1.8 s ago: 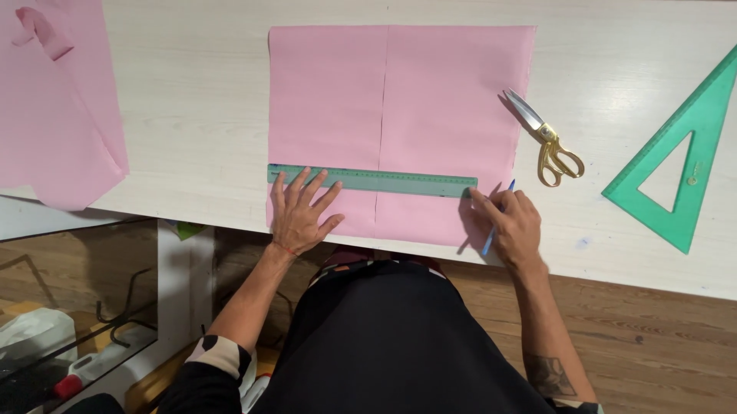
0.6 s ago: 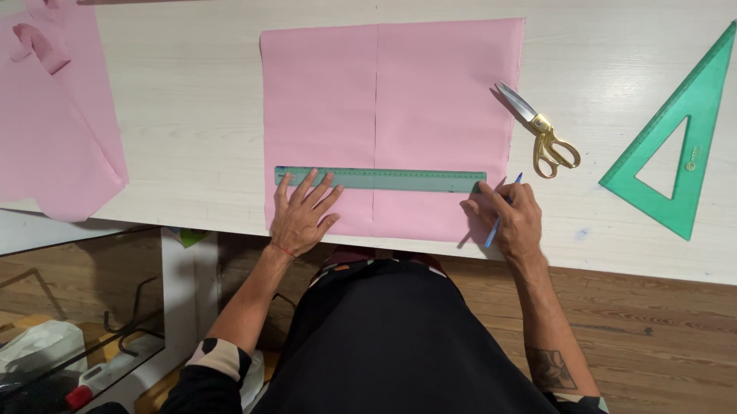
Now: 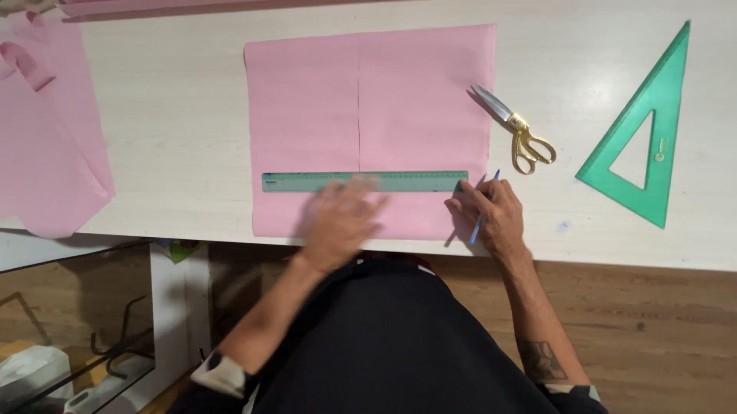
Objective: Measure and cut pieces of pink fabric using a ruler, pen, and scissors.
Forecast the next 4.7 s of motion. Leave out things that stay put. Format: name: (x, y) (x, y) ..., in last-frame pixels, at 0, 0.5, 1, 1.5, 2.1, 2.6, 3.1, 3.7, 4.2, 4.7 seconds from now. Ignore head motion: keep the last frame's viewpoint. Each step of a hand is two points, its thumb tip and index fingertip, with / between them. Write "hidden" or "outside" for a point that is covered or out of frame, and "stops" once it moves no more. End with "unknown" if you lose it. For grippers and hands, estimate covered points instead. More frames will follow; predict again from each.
green straight ruler: (365, 182) (368, 182) (368, 183) (368, 183) (368, 183) (369, 182) (369, 183) (369, 182) (365, 183) (324, 180)
blue pen: (484, 208) (490, 206) (513, 175) (510, 176) (511, 177) (511, 176) (510, 177) (511, 174) (501, 223) (487, 227)
left hand: (384, 228)/(388, 195) (449, 227)/(451, 191) (451, 228)/(454, 192) (453, 228)/(455, 192) (453, 229)/(456, 193) (453, 229)/(456, 193) (453, 228)/(455, 193) (452, 228)/(456, 193) (449, 231)/(452, 195) (414, 214)/(410, 178)
right hand: (451, 204)/(462, 183) (462, 200)/(469, 180) (485, 173)/(495, 170) (481, 177)/(495, 175) (481, 176)/(495, 175) (482, 176)/(495, 176) (480, 176)/(494, 174) (482, 176)/(495, 174) (494, 197)/(489, 194) (495, 210)/(479, 199)

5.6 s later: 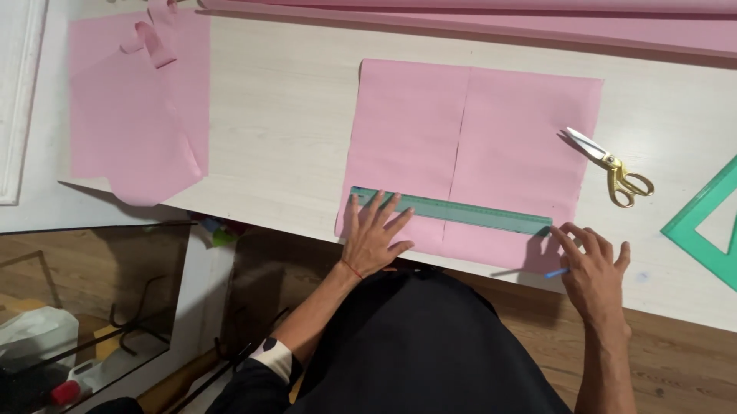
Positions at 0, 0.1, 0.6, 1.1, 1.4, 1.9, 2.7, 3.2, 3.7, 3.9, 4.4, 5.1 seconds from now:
green straight ruler: (450, 210) (447, 208) (440, 203) (438, 201) (440, 201) (444, 215) (456, 225) (422, 211) (336, 178) stops
green triangular set square: (720, 221) (720, 221) (720, 221) (720, 221) (720, 221) (720, 221) (693, 215) (643, 271) (563, 213) (512, 213) (499, 208) (491, 206)
blue pen: (564, 270) (563, 272) (562, 272) (559, 272) (560, 270) (578, 274) (651, 256) (603, 311) (598, 280) (552, 273) (546, 271) (618, 211)
gold-handled scissors: (611, 163) (611, 163) (611, 163) (611, 163) (611, 163) (611, 163) (611, 163) (611, 163) (611, 163) (611, 163) (611, 163) (653, 176)
left hand: (414, 246)/(412, 209) (411, 244)/(407, 208) (409, 246)/(403, 202) (408, 243)/(400, 203) (410, 245)/(401, 205) (425, 235)/(422, 216) (472, 234)/(481, 218) (436, 223)/(446, 200) (476, 216)/(477, 180) (487, 224)/(489, 182) (488, 231)/(490, 187) (483, 253)/(501, 192)
right hand: (565, 259)/(555, 231) (562, 259)/(552, 232) (564, 261)/(551, 238) (560, 259)/(546, 235) (561, 259)/(546, 234) (581, 259)/(560, 235) (647, 263)/(668, 240) (604, 319)/(626, 289) (553, 270)/(558, 253) (514, 270)/(519, 250) (538, 275)/(546, 249) (609, 210)/(625, 184)

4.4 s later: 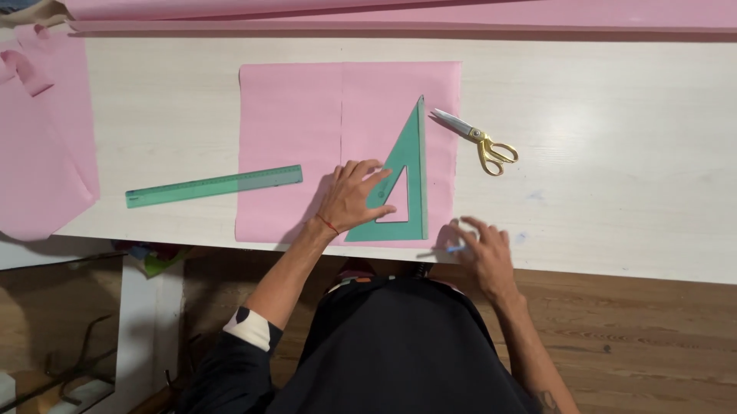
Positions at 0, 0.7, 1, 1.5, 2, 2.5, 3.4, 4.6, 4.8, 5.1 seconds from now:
blue pen: (458, 247) (519, 180) (466, 225) (458, 234) (501, 235) (526, 218) (521, 221) (441, 131) (439, 128) (435, 172)
gold-handled scissors: (478, 137) (524, 140) stops
left hand: (393, 215)/(391, 172) (393, 237)/(404, 176) (392, 241)/(404, 178) stops
right hand: (452, 252)/(454, 225) (512, 181)/(520, 153) (453, 224)/(464, 201) (442, 230)/(455, 206) (489, 220)/(487, 202) (523, 211)/(516, 189) (516, 212)/(509, 194) (435, 124)/(439, 120) (432, 123)/(436, 118) (428, 169)/(432, 160)

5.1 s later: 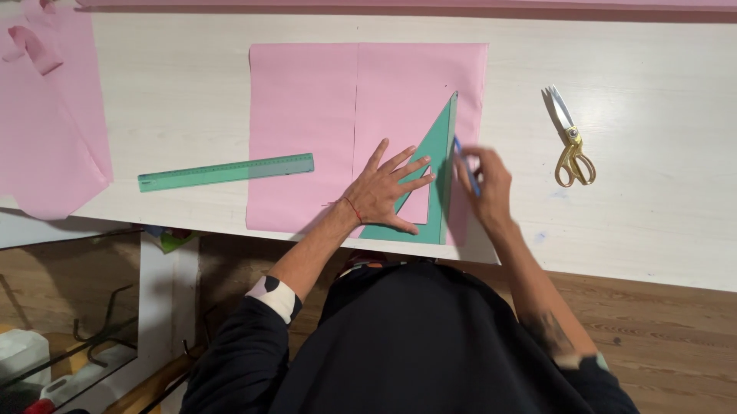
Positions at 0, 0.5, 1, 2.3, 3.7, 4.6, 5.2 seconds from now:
green triangular set square: (419, 191) (424, 186) (421, 165) (423, 136) (411, 137) (294, 115) (294, 115)
blue pen: (466, 166) (493, 267) (493, 222) (515, 180) (537, 187) (650, 187) (650, 187)
gold-handled scissors: (572, 137) (572, 137) (572, 137) (572, 137) (572, 137) (572, 159) (484, 295)
left hand: (417, 238)/(432, 177) (419, 236)/(435, 173) (415, 215)/(429, 151) (418, 192)/(433, 127) (412, 191)/(426, 125) (398, 206)/(396, 180) (450, 230)/(447, 204)
right hand: (459, 162)/(464, 152) (472, 263)/(472, 248) (468, 245)/(462, 213) (504, 181)/(501, 170) (518, 204)/(521, 191) (571, 181)/(591, 161) (502, 298)/(483, 322)

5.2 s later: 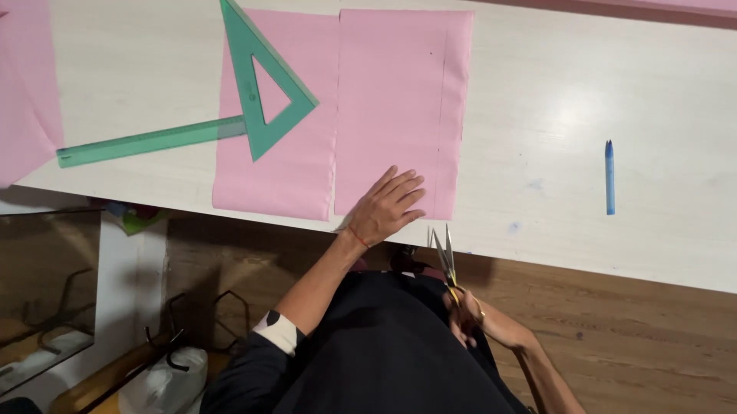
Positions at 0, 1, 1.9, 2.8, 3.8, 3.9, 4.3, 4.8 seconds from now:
gold-handled scissors: (451, 279) (440, 252) stops
left hand: (425, 218)/(424, 192) (434, 222)/(431, 217) (435, 222)/(432, 218) (435, 222)/(433, 219) (434, 226)/(431, 221) stops
right hand: (471, 288)/(452, 312) (437, 272)/(426, 279) (437, 272)/(423, 274) stops

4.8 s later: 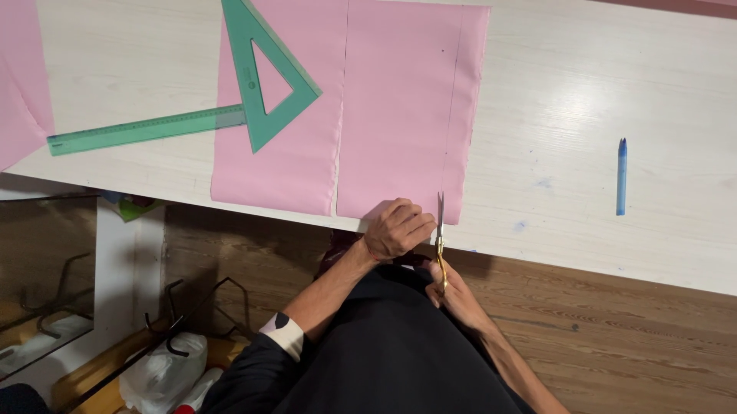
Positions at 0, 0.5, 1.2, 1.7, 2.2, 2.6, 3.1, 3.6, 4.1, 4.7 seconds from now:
gold-handled scissors: (440, 245) (439, 242) (442, 239) (442, 234) (443, 237) (441, 231) (443, 221) (446, 205) (446, 193) (447, 178)
pink fabric rectangle: (408, 112) (408, 115) (412, 119) (410, 120) (412, 127) stops
left hand: (433, 226)/(430, 222) (432, 229)/(429, 226) (433, 239)/(429, 232) (431, 239)/(432, 231) (423, 253)/(431, 238) (427, 254)/(436, 236) (425, 255)/(427, 243) (431, 259)/(418, 252) (437, 264)/(422, 250) (433, 268)/(419, 255)
right hand: (434, 265)/(420, 267) (433, 265)/(421, 270) (438, 257)/(428, 269) (436, 254)/(428, 268) (438, 250)/(420, 258) (438, 248)/(423, 259) (439, 237)/(426, 249) (443, 218)/(423, 233) (445, 203)/(431, 228) (449, 190)/(437, 214)

